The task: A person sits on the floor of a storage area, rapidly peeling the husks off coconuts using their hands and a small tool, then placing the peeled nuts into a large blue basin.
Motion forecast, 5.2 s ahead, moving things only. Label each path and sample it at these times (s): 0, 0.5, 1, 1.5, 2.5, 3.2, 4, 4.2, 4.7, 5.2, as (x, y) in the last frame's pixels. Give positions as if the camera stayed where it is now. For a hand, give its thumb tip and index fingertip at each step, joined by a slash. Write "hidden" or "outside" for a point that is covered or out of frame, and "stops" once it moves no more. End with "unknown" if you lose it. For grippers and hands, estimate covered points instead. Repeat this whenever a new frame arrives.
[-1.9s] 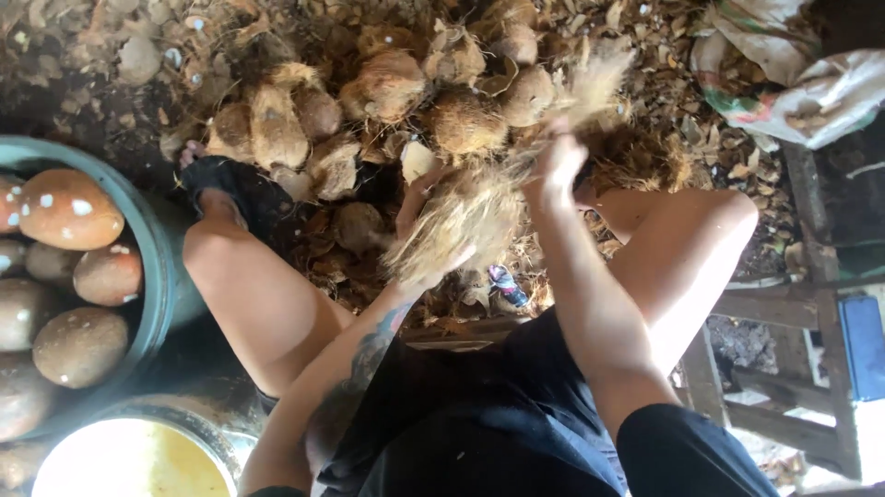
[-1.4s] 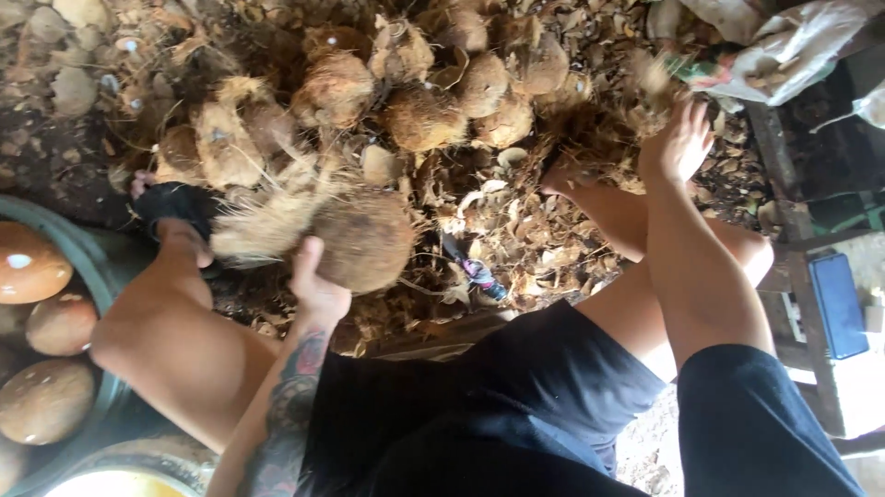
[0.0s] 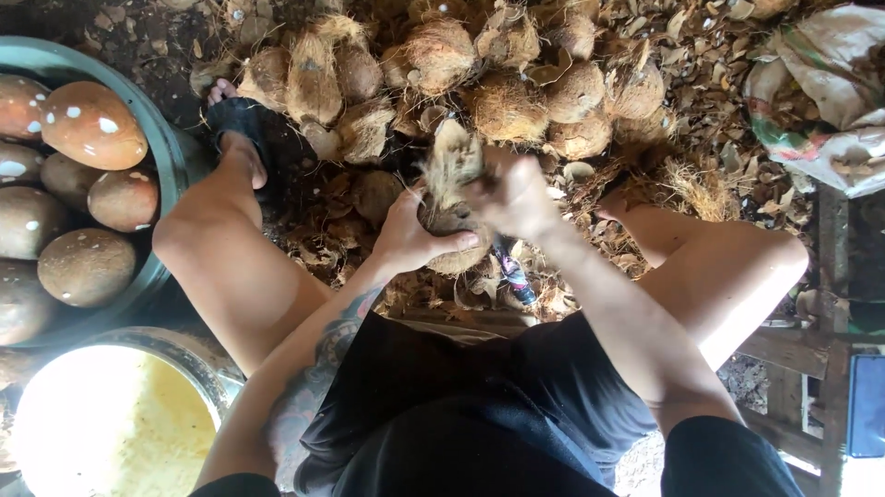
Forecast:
brown hairy coconut: (454, 228) (451, 228) (431, 212) (455, 252) (464, 239) (442, 223) (451, 246) (443, 269) (463, 265) (492, 255)
tuft of husk fiber: hidden (704, 91) (693, 189) hidden hidden hidden hidden hidden hidden hidden
tuft of husk fiber: hidden hidden hidden hidden hidden hidden hidden hidden (493, 201) (542, 181)
left hand: (476, 242)/(440, 190) (458, 243)/(454, 210) (429, 223)/(412, 202) (472, 270)/(465, 214) (489, 253)/(470, 201) (428, 221)/(443, 198) (463, 245)/(460, 224) (472, 256)/(463, 232) (484, 251)/(483, 237) (508, 242)/(510, 227)
right hand: (464, 193)/(474, 194) (693, 123)/(694, 130) (679, 220)/(679, 225) (480, 235)/(477, 172) (495, 162)/(498, 175) (770, 207)/(765, 202) (501, 204)/(481, 180) (474, 230)/(453, 223) (494, 192)/(487, 197) (577, 147)/(567, 144)

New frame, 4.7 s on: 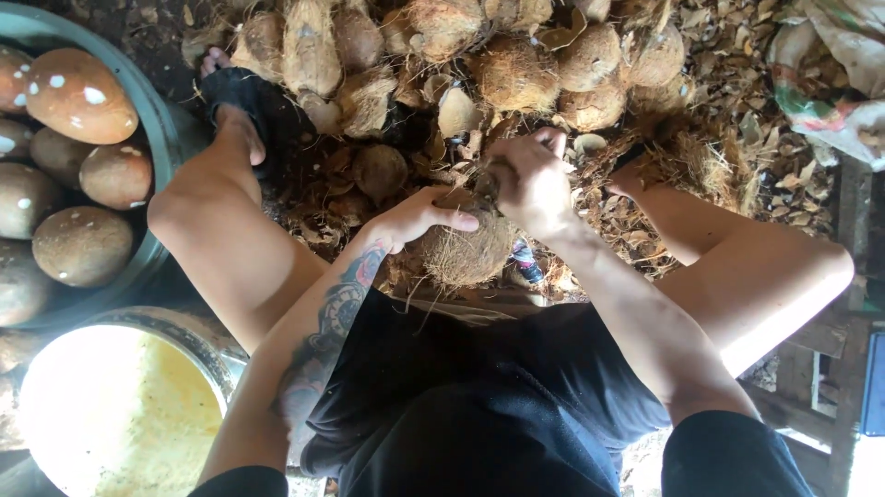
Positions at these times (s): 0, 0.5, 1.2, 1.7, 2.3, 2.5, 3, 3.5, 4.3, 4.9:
brown hairy coconut: (463, 240) (493, 229) (445, 215) (468, 223) (471, 200) (472, 202) (487, 191) (491, 170) (525, 212) (449, 155)
tuft of husk fiber: (495, 173) (548, 150) (699, 161) hidden hidden hidden hidden hidden hidden hidden
tuft of husk fiber: hidden hidden hidden (491, 147) (507, 143) (523, 157) (530, 147) (560, 118) (660, 109) (730, 151)
left hand: (486, 225)/(485, 211) (511, 215)/(513, 200) (443, 202)/(426, 172) (479, 233)/(470, 178) (490, 236)/(453, 160) (482, 245)/(465, 155) (494, 236)/(471, 141) (498, 217)/(467, 103) (523, 261)/(528, 159) (465, 201)/(423, 95)
right hand: (497, 163)/(489, 168) (586, 114)/(576, 110) (690, 182)/(702, 188) (462, 172)/(485, 161) (481, 146)/(490, 149) (499, 151)/(502, 154) (513, 132)/(514, 143) (542, 92)/(544, 113) (663, 91)/(658, 89) (696, 173)/(739, 135)

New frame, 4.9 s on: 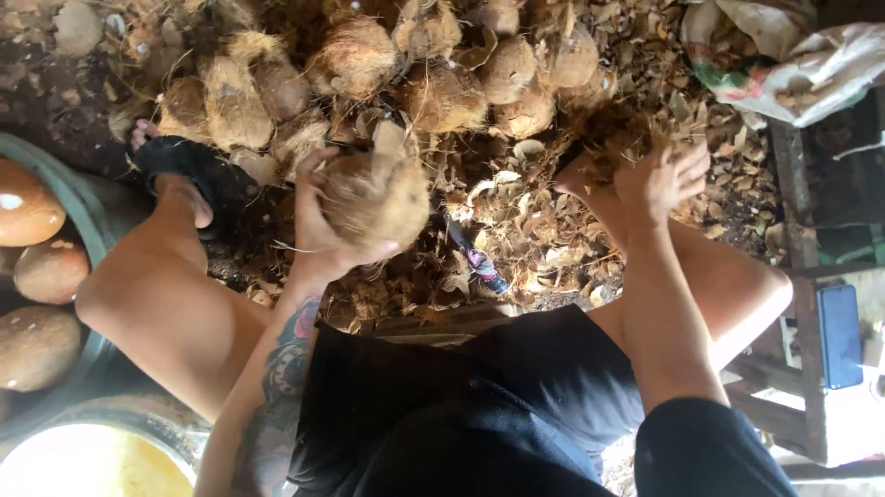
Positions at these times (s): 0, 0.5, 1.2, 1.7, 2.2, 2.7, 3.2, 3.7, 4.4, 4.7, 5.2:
brown hairy coconut: (373, 200) (411, 234) (405, 227) (407, 243) (411, 249) (393, 258) (347, 222) (382, 250) (396, 243) (406, 244) (389, 247)
long strip of husk: hidden hidden hidden hidden hidden hidden hidden hidden (404, 117) (429, 111) (634, 24)
left hand: (398, 241)/(335, 148) (409, 283)/(389, 179) (411, 255)/(396, 176) (424, 284)/(412, 197) (410, 293)/(416, 199) (372, 288)/(390, 202) (322, 245)/(309, 211) (381, 209)/(381, 194) (369, 191)/(411, 190) (406, 275)/(416, 193) (381, 278)/(380, 194)
right hand: (625, 168)/(655, 126) (436, 182)/(417, 189) (471, 155)/(457, 162) (409, 272)/(385, 235) (453, 160)/(455, 163) (632, 95)/(612, 112) (649, 181)/(659, 174) (370, 292)/(348, 233) (393, 139)/(382, 156) (418, 121)/(405, 132) outside/(618, 9)

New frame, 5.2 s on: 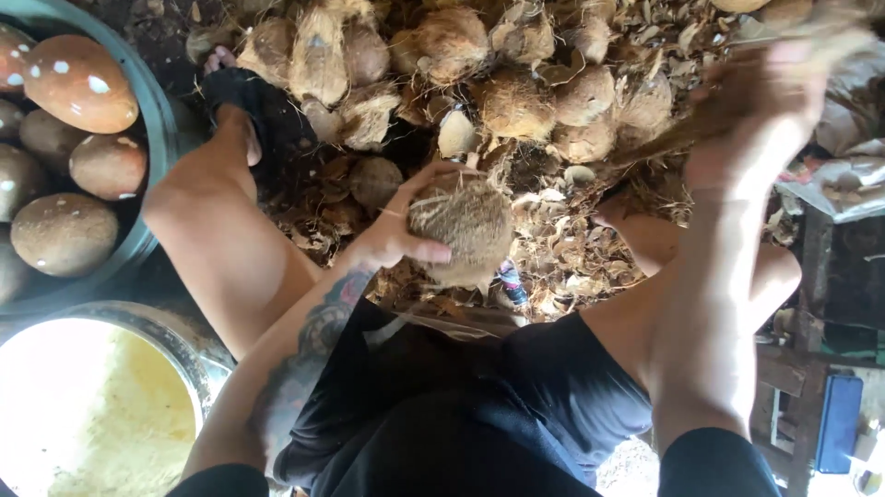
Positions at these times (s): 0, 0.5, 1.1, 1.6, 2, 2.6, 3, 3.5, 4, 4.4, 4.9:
brown hairy coconut: (460, 228) (470, 251) (458, 221) (450, 222) (448, 216) (450, 222) (445, 212) (442, 200) (423, 175) (420, 171) (414, 178)
wad of loose coconut fibers: hidden hidden (532, 167) (534, 157) (519, 169) (493, 194) (587, 130) (502, 197) (495, 204) (539, 154) (499, 198)
left hand: (447, 255)/(465, 176) (468, 286)/(486, 206) (455, 272)/(461, 179) (456, 275)/(455, 176) (449, 272)/(448, 171) (459, 268)/(456, 175) (448, 243)/(438, 167) (450, 210)/(429, 159) (387, 145)/(417, 151) (373, 147)/(412, 148) (360, 150)/(410, 143)
right hand: (792, 59)/(740, 63) (470, 242)/(466, 225) (507, 188)/(501, 184) (508, 178)/(514, 186) (491, 197)/(490, 197) (477, 214)/(465, 214) (570, 144)/(558, 125) (489, 187)/(482, 192) (488, 209)/(469, 180) (524, 150)/(520, 145) (446, 217)/(465, 176)

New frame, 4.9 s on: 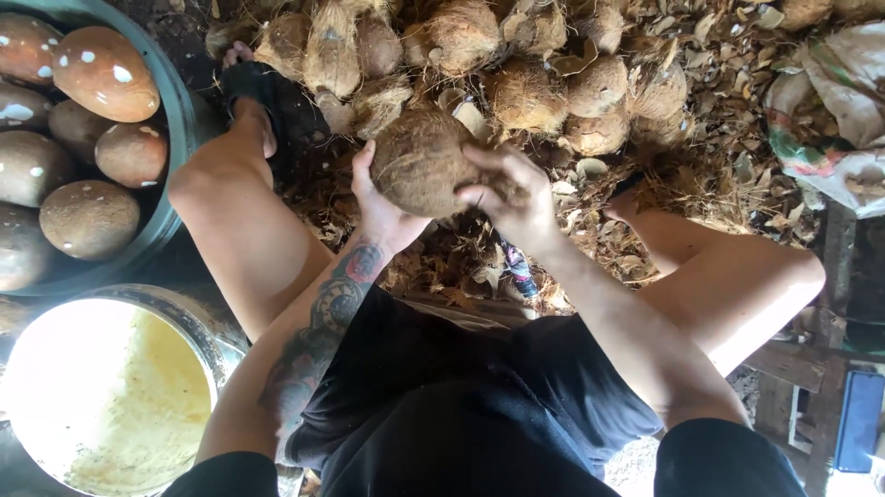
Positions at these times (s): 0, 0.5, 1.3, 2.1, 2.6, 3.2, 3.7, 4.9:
brown hairy coconut: (425, 163) (430, 166) (424, 166) (444, 186) (443, 175) (438, 183) (431, 176) (444, 180)
wad of loose coconut fibers: (509, 182) (591, 126) (585, 107) (553, 140) (594, 117) (528, 141) (511, 154) (508, 155)
left hand: (372, 135)/(422, 130) (375, 146)/(420, 131) (380, 150)/(401, 131) (400, 160)/(437, 150) (424, 185)/(429, 124) (443, 218)/(408, 117) (430, 210)/(400, 104) (459, 225)/(432, 135)
right hand: (456, 202)/(475, 159) (574, 96)/(578, 97) (566, 117)/(563, 107) (514, 133)/(520, 133) (560, 101)/(554, 123) (518, 148)/(516, 136) (470, 140)/(477, 159) (504, 161)/(495, 155)

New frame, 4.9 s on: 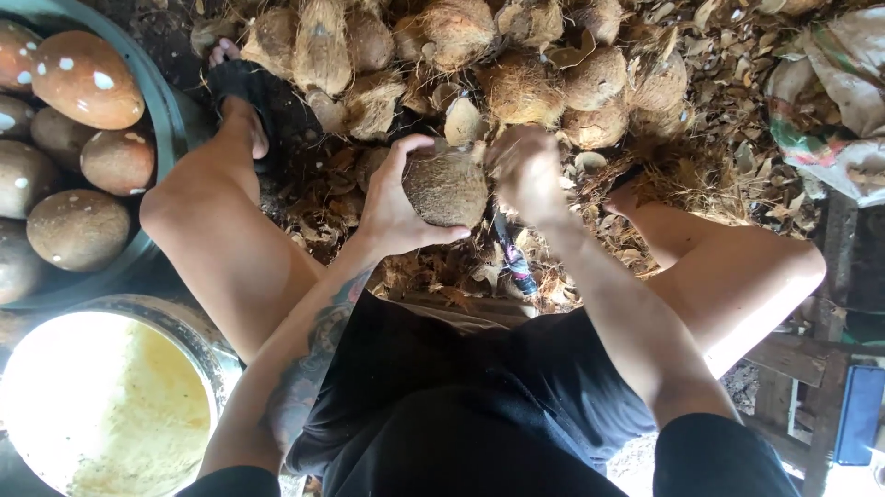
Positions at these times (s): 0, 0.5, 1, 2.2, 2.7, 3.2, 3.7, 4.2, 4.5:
brown hairy coconut: (444, 188) (459, 208) (462, 216) (464, 215) (471, 224) (451, 217) (454, 218) (462, 223) (457, 213)
wad of loose coconut fibers: (509, 159) (515, 153) (495, 162) (523, 152) (521, 158) (518, 170) (514, 169) (499, 187) (516, 162)
left hand: (460, 233)/(431, 141) (468, 257)/(448, 143) (467, 259)/(459, 144) (464, 257)/(474, 186) (475, 267)/(473, 190) (462, 261)/(440, 187) (457, 250)/(471, 235) (469, 229)/(483, 226) (471, 252)/(454, 190)
right hand: (505, 164)/(496, 159) (511, 169)/(497, 164) (492, 182)/(483, 174) (483, 152)/(489, 156) (533, 187)/(523, 168) (488, 155)/(474, 173) (516, 192)/(498, 184) (450, 232)/(467, 216) (520, 180)/(525, 189)

